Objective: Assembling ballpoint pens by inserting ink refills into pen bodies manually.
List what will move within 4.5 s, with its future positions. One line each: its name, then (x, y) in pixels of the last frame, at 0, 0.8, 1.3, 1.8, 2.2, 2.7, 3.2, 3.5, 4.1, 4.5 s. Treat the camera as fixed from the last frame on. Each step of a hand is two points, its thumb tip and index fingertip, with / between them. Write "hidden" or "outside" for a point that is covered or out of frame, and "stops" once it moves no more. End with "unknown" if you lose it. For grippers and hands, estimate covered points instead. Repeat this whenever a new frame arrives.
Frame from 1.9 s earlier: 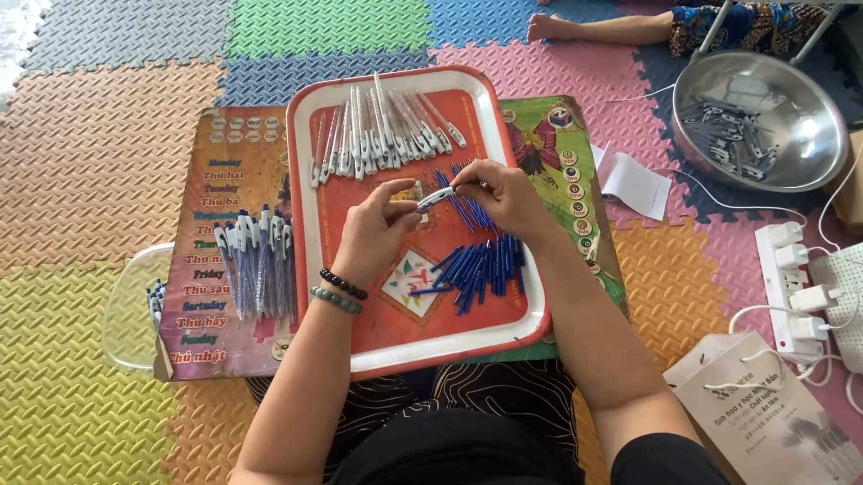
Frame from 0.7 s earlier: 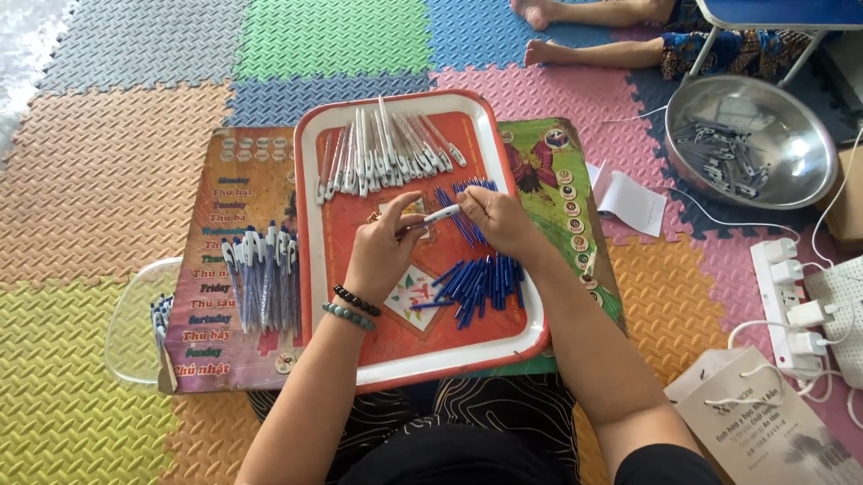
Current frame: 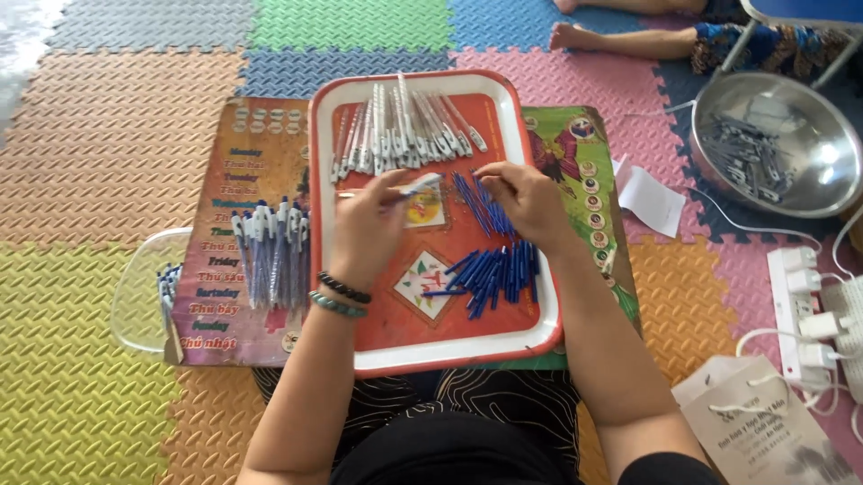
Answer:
clear pen with white clip and blue button: (409, 190) (278, 203) hidden hidden hidden hidden hidden hidden hidden hidden
clear pen barrel with white clip: hidden hidden (347, 130) (381, 160) (447, 215) (444, 216) (446, 211) (428, 196) (407, 196) (422, 204)
thin blue ink refill: hidden hidden hidden hidden hidden hidden hidden hidden (483, 188) (476, 163)
left hand: (405, 206)/(408, 170) (304, 197)/(293, 177) (351, 171)/(359, 165) (391, 147)/(405, 139) (450, 209)/(451, 196) (442, 207)/(450, 180) (442, 200)/(452, 181) (427, 194)/(426, 166) (407, 182)/(405, 161) (424, 194)/(430, 177)
right hand: (479, 180)/(477, 177) (446, 233)/(453, 228) (458, 202)/(456, 198) (477, 171)/(486, 160) (466, 185)/(475, 177) (669, 130)/(679, 94) (646, 291)/(651, 249) (645, 194)/(653, 179) (483, 201)/(495, 196) (497, 167)/(492, 164)

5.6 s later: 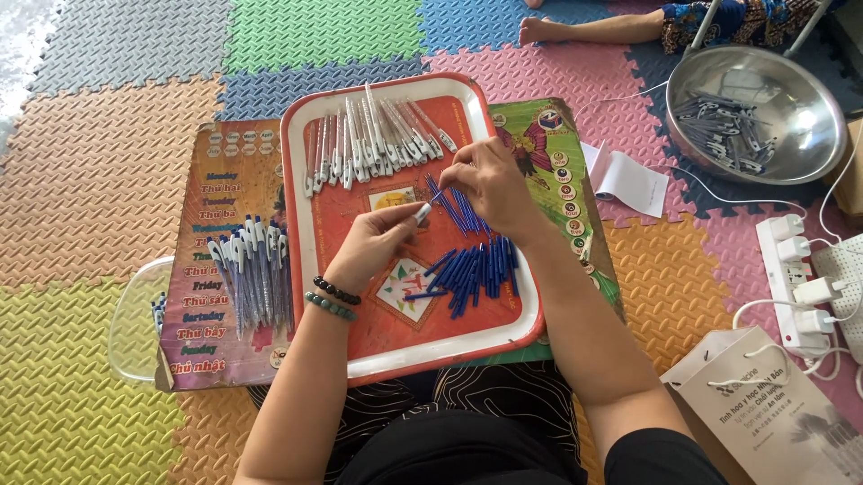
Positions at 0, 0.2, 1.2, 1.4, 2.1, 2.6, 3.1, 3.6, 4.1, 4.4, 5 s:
clear pen barrel with white clip: (415, 222) (415, 219) (411, 231) (418, 231) (419, 215) (415, 213) (416, 216) (417, 216) (419, 218) (414, 215) (396, 231)
blue plastic pen plunger: hidden hidden (440, 176) (439, 180) (437, 185) (430, 190) (428, 199) hidden hidden hidden hidden
left hand: (413, 221)/(422, 203) (413, 218)/(419, 196) (413, 217)/(413, 186) (422, 219)/(424, 200) (412, 214)/(419, 197) (410, 209)/(420, 198) (411, 213)/(421, 203) (411, 213)/(422, 203) (415, 215)/(424, 205) (414, 212)/(416, 190) (388, 206)/(394, 176)
right hand: (444, 182)/(444, 182) (430, 194)/(412, 182) (436, 177)/(441, 153) (444, 165)/(451, 155) (439, 169)/(444, 164) (430, 182)/(432, 177) (428, 196)/(429, 199) (429, 193)/(434, 204) (429, 191)/(439, 210) (425, 188)/(432, 195) (463, 179)/(467, 176)

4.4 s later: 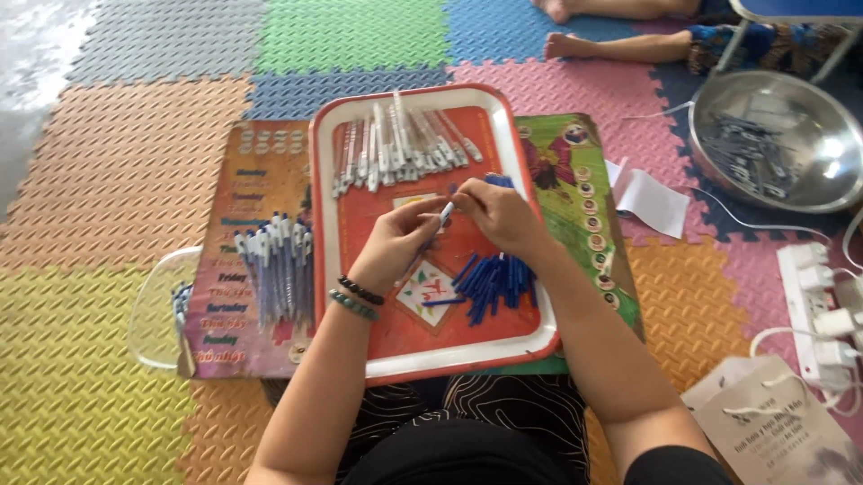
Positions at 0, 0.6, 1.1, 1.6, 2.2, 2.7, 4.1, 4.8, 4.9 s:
clear pen barrel with white clip: (440, 222) (421, 237) (288, 210) (268, 248) hidden hidden hidden hidden hidden
clear pen barrel with white clip: hidden (338, 164) (338, 164) (338, 164) (346, 156) (355, 137) (435, 227) (432, 213) (432, 213)
thin blue ink refill: hidden hidden hidden hidden hidden hidden (491, 210) (456, 187) (462, 190)
left hand: (440, 220)/(443, 198) (415, 212)/(422, 183) (306, 207)/(293, 174) (272, 239)/(256, 217) (328, 194)/(325, 191) (328, 136)/(325, 127) (438, 207)/(438, 192) (439, 213)/(440, 192) (441, 215)/(439, 193)
right hand: (452, 196)/(458, 203) (488, 189)/(492, 187) (479, 217)/(484, 216) (454, 247)/(460, 237) (455, 246)/(463, 236) (470, 193)/(460, 167) (490, 210)/(499, 209) (480, 187)/(476, 182) (480, 189)/(477, 183)

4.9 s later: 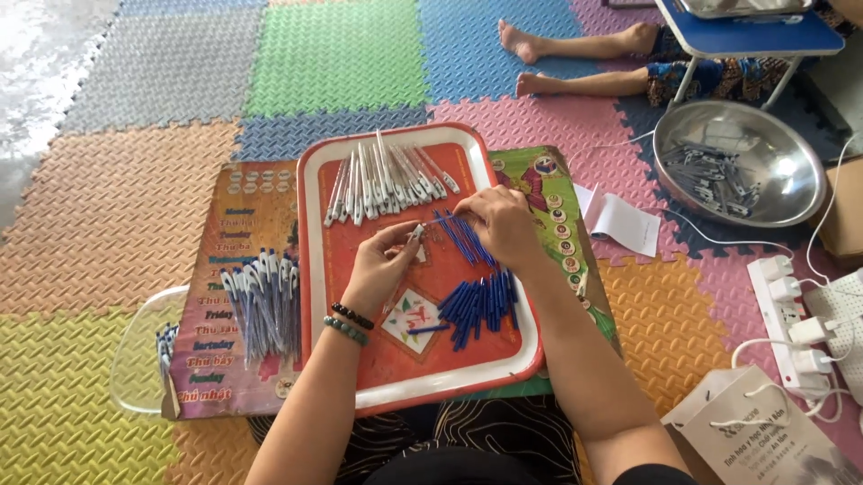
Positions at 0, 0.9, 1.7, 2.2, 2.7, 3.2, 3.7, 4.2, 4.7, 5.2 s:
clear pen barrel with white clip: (413, 241) (427, 244) (403, 249) (428, 250) (424, 241) stops
blue plastic pen plunger: hidden hidden (443, 297) (451, 207) (448, 211) (443, 218) (442, 226) (444, 222) hidden hidden
left hand: (422, 242)/(419, 222) (427, 253)/(428, 220) (406, 238)/(396, 203) (432, 254)/(430, 226) (426, 246)/(430, 223) (419, 241)/(423, 222) (419, 246)/(427, 228) (413, 255)/(420, 227) (407, 255)/(408, 219) (411, 251)/(409, 215)
right hand: (458, 216)/(455, 211) (443, 226)/(421, 197) (449, 299)/(455, 285) (454, 204)/(458, 181) (451, 204)/(457, 192) (449, 210)/(455, 206) (445, 226)/(446, 221) (442, 224)/(443, 221) (445, 225)/(445, 229) (450, 219)/(456, 239)

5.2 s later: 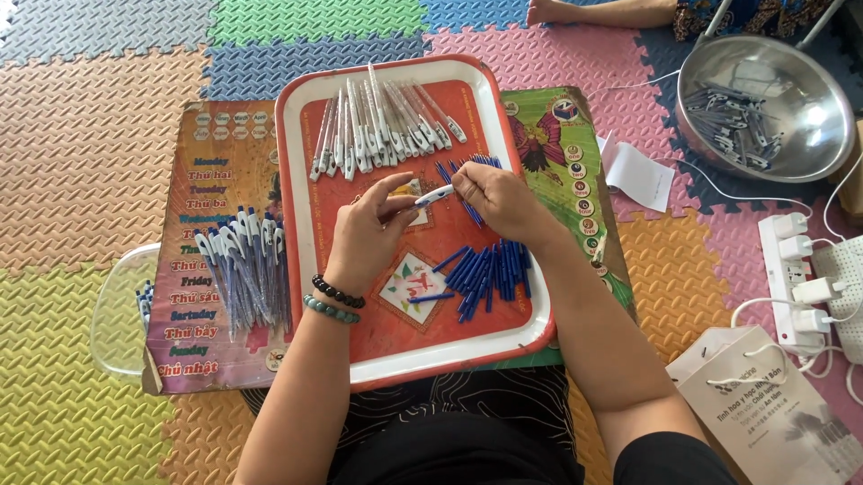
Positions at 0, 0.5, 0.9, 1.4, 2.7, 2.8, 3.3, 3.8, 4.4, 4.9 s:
clear pen barrel with white clip: (423, 201) (427, 201) (430, 201) (432, 203) (411, 190) (401, 181) (203, 217) (223, 265) hidden hidden
left hand: (412, 213)/(410, 171) (416, 214)/(415, 175) (418, 214)/(419, 177) (421, 216)/(421, 178) (410, 203)/(408, 177) (397, 198)/(393, 171) (225, 242)/(195, 204) (249, 261)/(227, 242) (322, 179)/(315, 174) (299, 149)/(298, 145)
right hand: (457, 177)/(462, 199) (459, 172)/(469, 203) (458, 169)/(474, 208) (457, 166)/(479, 212) (461, 174)/(460, 180) (456, 184)/(458, 180) (445, 196)/(445, 191) (446, 201)/(447, 196) (447, 198)/(450, 193) (446, 193)/(444, 188)

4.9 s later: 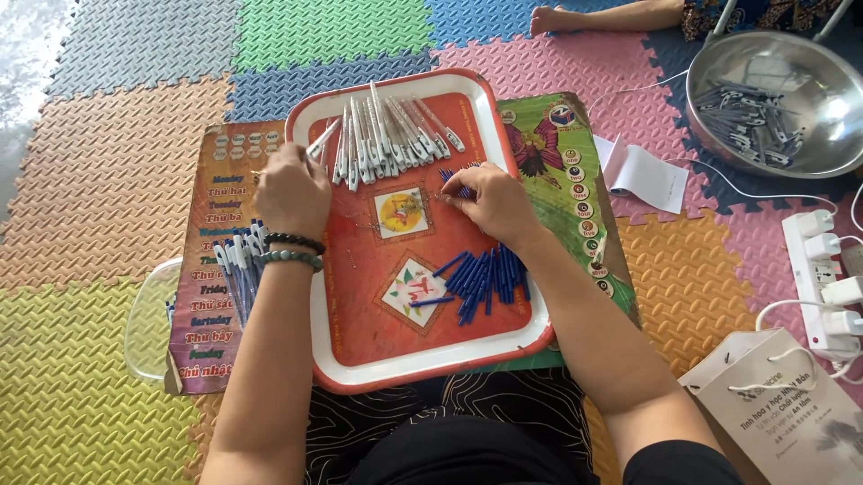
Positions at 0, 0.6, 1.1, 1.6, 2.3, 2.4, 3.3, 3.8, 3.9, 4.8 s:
clear pen barrel with white clip: (321, 140) (415, 214) (430, 217) (419, 219) (415, 207) (415, 208) (418, 215) (427, 223) (428, 225) (437, 232)
thin blue ink refill: hidden hidden hidden hidden (478, 192) (477, 192) (454, 173) (483, 173) (491, 172) (471, 172)
left hand: (307, 164)/(307, 160) (423, 193)/(423, 172) (435, 215)/(440, 193) (424, 208)/(426, 182) (420, 207)/(419, 187) (419, 209)/(419, 189) (420, 222)/(419, 186) (432, 233)/(427, 188) (434, 234)/(427, 190) (438, 239)/(443, 204)
right hand: (446, 200)/(444, 195) (453, 164)/(459, 160) (442, 178)/(448, 174) (466, 187)/(469, 186) (478, 206)/(484, 206) (477, 206)/(483, 204) (476, 148)/(477, 155) (515, 131)/(507, 124) (517, 129)/(507, 121) (499, 135)/(509, 125)

